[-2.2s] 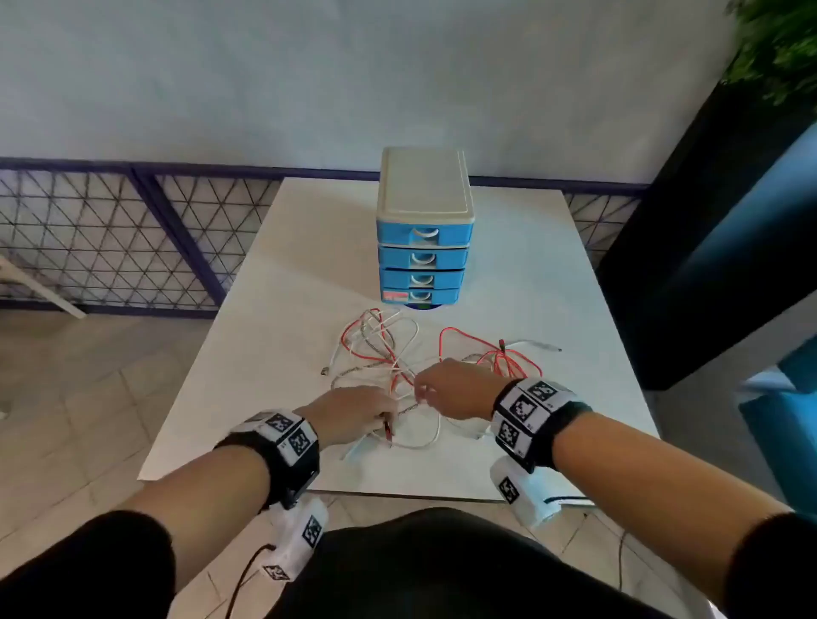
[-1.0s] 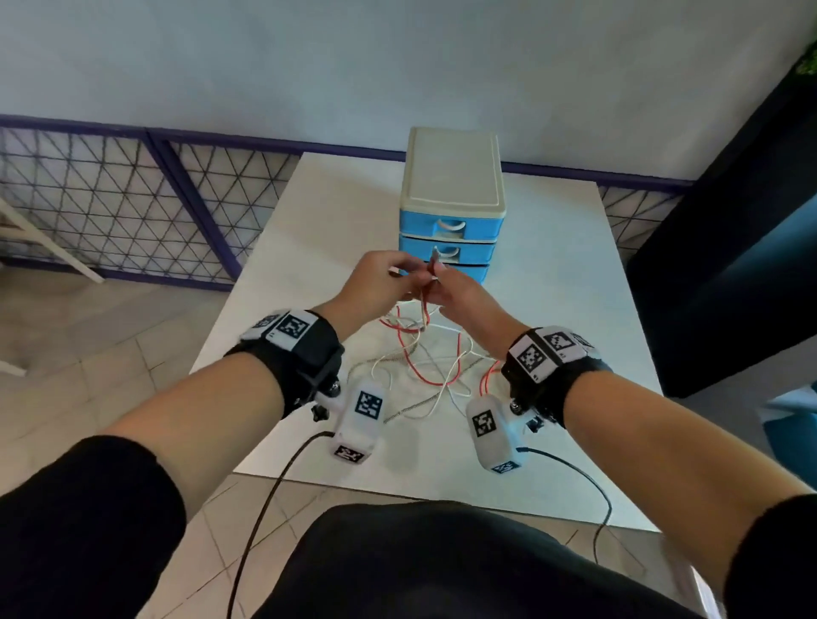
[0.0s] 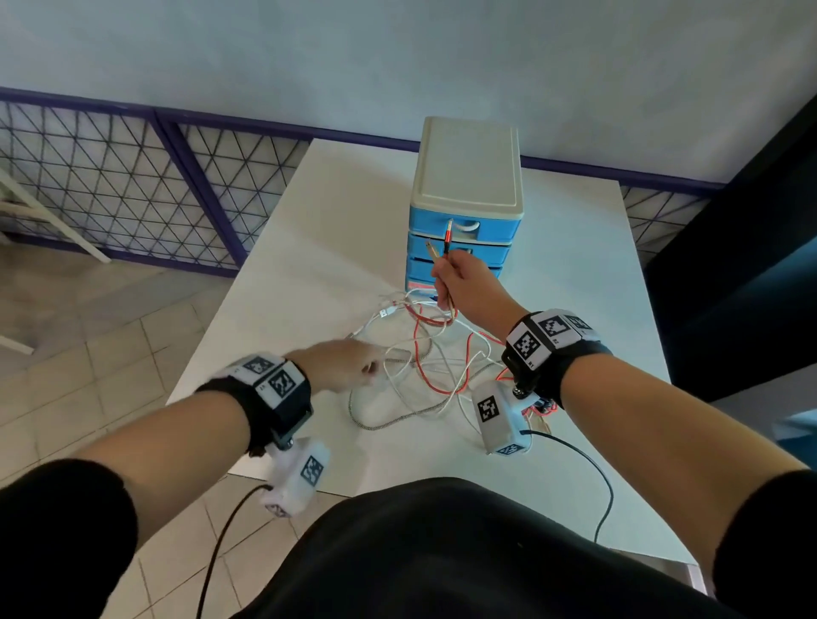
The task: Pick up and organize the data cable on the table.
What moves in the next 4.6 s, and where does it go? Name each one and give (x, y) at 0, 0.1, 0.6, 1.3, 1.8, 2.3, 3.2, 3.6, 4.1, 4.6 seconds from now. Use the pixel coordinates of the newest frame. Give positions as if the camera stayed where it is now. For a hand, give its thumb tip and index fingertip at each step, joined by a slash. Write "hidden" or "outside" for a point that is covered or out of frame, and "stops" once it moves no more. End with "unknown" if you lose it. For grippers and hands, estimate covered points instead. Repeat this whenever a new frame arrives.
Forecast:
bunch of red, white and grey data cables: (431, 355) (432, 348) (433, 337) (446, 337) (463, 338) (473, 343) (439, 337) (443, 339) (437, 347) (437, 353)
left hand: (371, 378)/(371, 379) (384, 338)/(381, 341) (424, 205)/(403, 186) (403, 320)/(432, 299) (380, 303)/(389, 272) (429, 311)/(426, 292) (440, 226)/(437, 249) (420, 310)/(422, 334) (438, 234)/(439, 248) (439, 308)/(444, 321)
right hand: (440, 260)/(435, 277) (436, 253)/(428, 271) (428, 221)/(415, 235) (515, 163)/(500, 177) (565, 182)/(548, 192) (510, 192)/(497, 204) (461, 212)/(460, 232) (493, 194)/(481, 205) (433, 237)/(442, 261) (458, 213)/(446, 234)

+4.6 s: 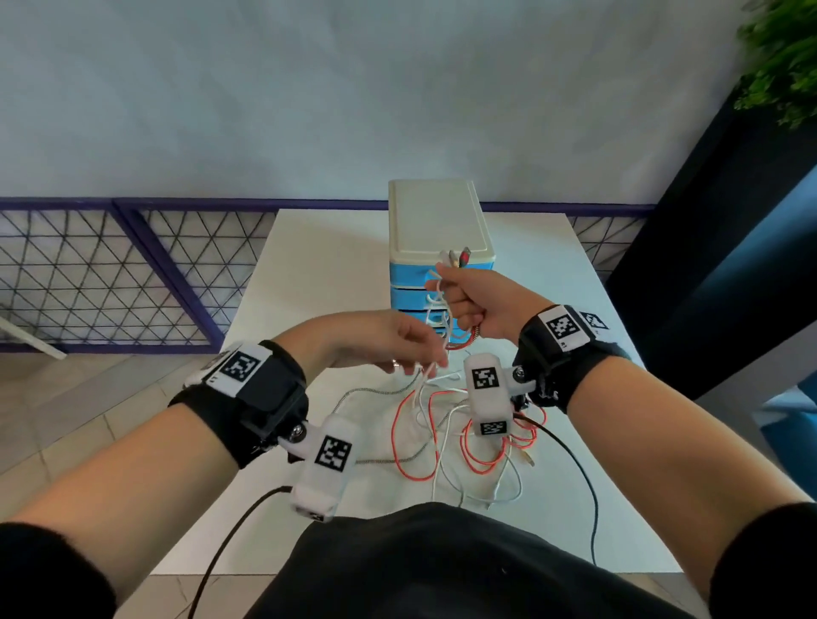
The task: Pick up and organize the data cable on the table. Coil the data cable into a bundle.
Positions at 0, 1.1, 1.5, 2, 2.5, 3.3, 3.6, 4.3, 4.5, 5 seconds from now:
bunch of red, white and grey data cables: (444, 402) (434, 386) (442, 397) (459, 387) (449, 361) (432, 360) (429, 369) (431, 373) (433, 365) (444, 362)
left hand: (439, 358)/(447, 369) (415, 250)/(421, 251) (410, 253)/(425, 270) (415, 387)/(407, 379) (401, 331)/(401, 324) (423, 202)/(421, 217) (442, 269)/(409, 253) (392, 311)/(391, 326) (381, 303)/(379, 315) (403, 336)/(394, 354)
right hand: (439, 265)/(432, 286) (434, 249)/(416, 255) (440, 268)/(424, 282) (460, 268)/(457, 281) (496, 213)/(482, 217) (433, 234)/(416, 238) (441, 234)/(428, 247) (488, 233)/(474, 241) (492, 230)/(476, 242) (526, 208)/(514, 215)

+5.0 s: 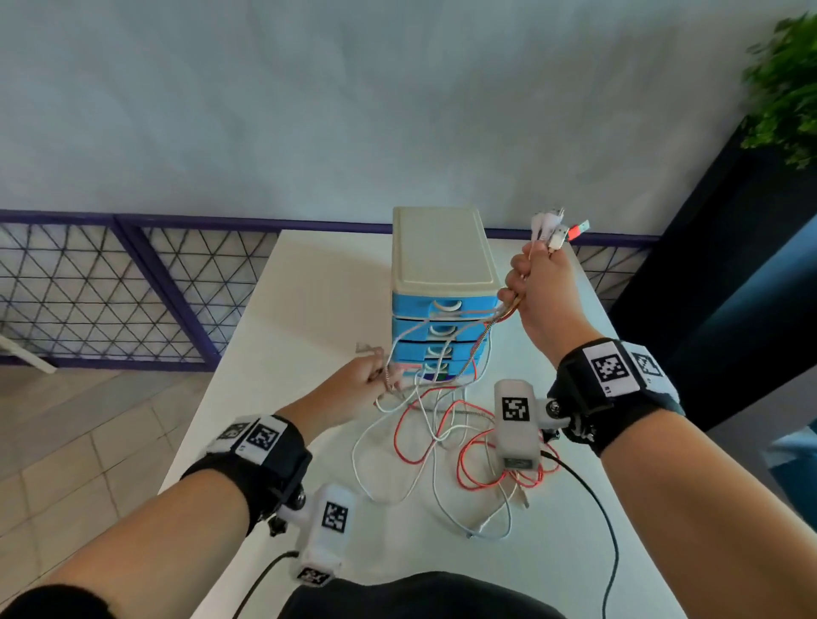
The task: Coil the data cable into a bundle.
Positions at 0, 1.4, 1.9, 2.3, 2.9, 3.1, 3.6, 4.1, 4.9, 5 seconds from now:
bunch of red, white and grey data cables: (447, 402) (440, 430) (440, 422) (433, 401) (436, 406) (441, 406) (436, 413) (433, 428) (431, 421) (432, 421)
left hand: (405, 371)/(394, 390) (346, 310)/(368, 319) (420, 327)/(430, 345) (427, 290)/(431, 320) (465, 319)/(471, 334) (475, 335)/(476, 344) (483, 346)/(479, 353) (465, 352)/(454, 372) (420, 449)/(406, 385) (443, 409)/(424, 348)
right hand: (535, 244)/(524, 251) (422, 344)/(436, 355) (440, 318)/(448, 339) (442, 281)/(435, 300) (454, 264)/(434, 270) (458, 258)/(429, 256) (438, 265)/(427, 282) (463, 243)/(455, 260) (480, 236)/(473, 253) (472, 246)/(468, 264)

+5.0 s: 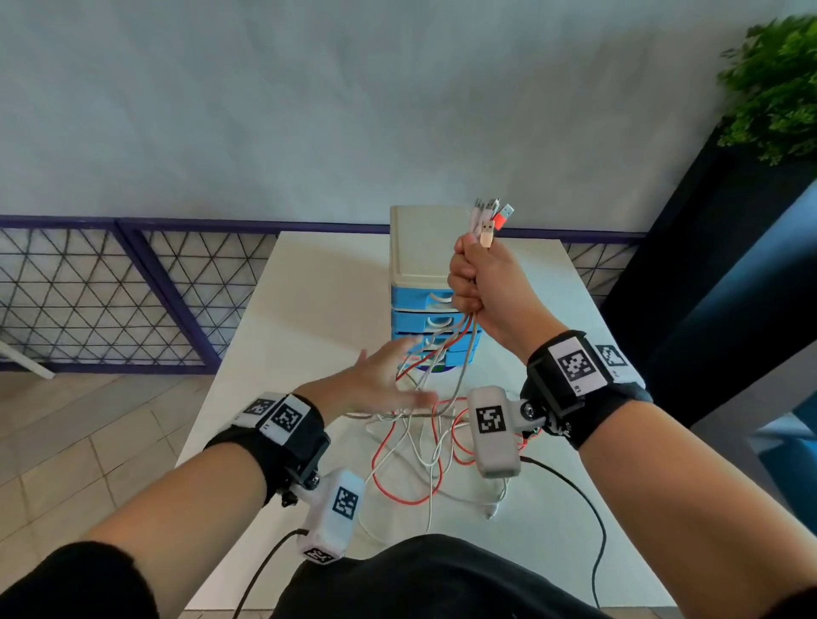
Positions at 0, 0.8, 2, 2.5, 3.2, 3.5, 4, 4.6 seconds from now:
bunch of red, white and grey data cables: (431, 402) (433, 403) (431, 392) (428, 377) (423, 394) (423, 392) (423, 386) (420, 377)
left hand: (442, 391)/(423, 337) (458, 236)/(451, 228) (431, 312)/(428, 341) (441, 311)/(420, 286) (420, 314)/(415, 349) (425, 314)/(422, 341) (405, 360)/(410, 339) (367, 317)/(371, 338)
right hand: (466, 236)/(463, 253) (432, 261)/(435, 283) (461, 263)/(461, 286) (436, 290)/(420, 313) (435, 310)/(424, 318) (430, 316)/(430, 343) (452, 277)/(448, 306) (478, 277)/(468, 300)

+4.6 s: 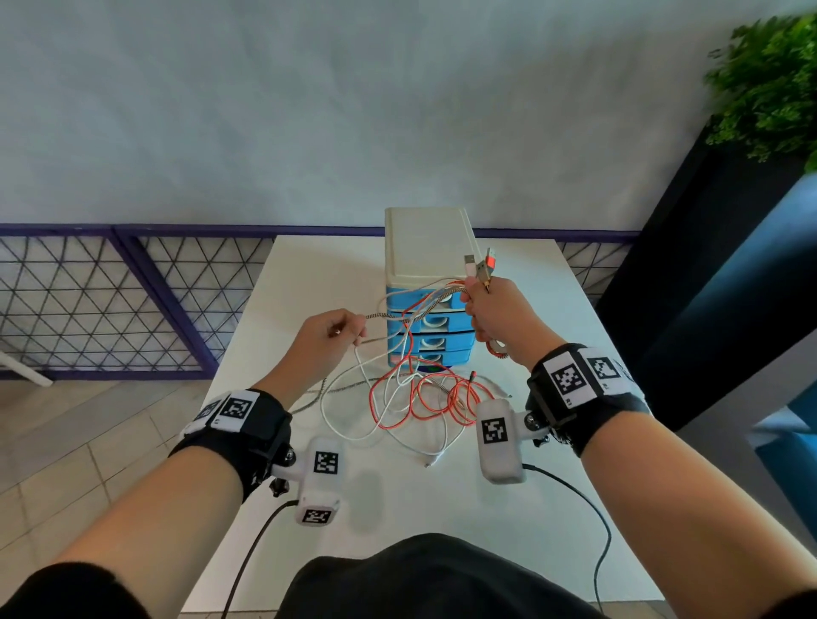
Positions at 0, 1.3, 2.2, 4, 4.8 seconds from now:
left hand: (362, 317)/(366, 338) (391, 310)/(376, 309) (407, 302)/(410, 302) (385, 362)/(413, 328) (381, 347)/(384, 337)
right hand: (471, 276)/(461, 299) (479, 280)/(480, 298) (469, 279)/(470, 298) (480, 259)/(477, 283) (482, 269)/(479, 290)

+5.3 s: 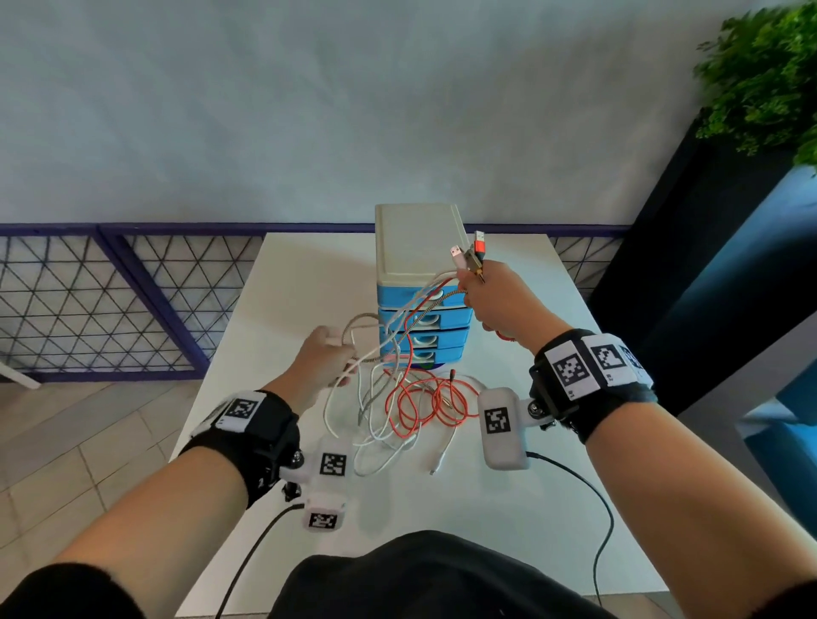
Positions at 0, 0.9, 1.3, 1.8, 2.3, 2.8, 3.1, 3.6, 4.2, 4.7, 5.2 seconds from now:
bunch of red, white and grey data cables: (408, 376) (415, 374) (412, 373) (413, 364) (412, 363) (413, 354) (400, 356) (414, 363) (405, 367) (408, 379) (408, 378)
left hand: (355, 348)/(352, 340) (356, 379)/(351, 348) (394, 365)/(408, 372) (309, 389)/(314, 398) (366, 382)/(390, 360) (345, 334)/(355, 330) (322, 303)/(325, 314) (318, 386)/(340, 385) (441, 267)/(427, 261) (418, 279)/(405, 313) (413, 285)/(400, 311)
right hand: (461, 265)/(463, 286) (471, 262)/(472, 282) (448, 261)/(448, 282) (493, 257)/(488, 274) (471, 254)/(470, 272) (485, 260)/(484, 279) (498, 294)/(505, 302) (495, 260)/(490, 278) (423, 276)/(426, 296) (427, 278)/(428, 292) (425, 292)/(439, 316)

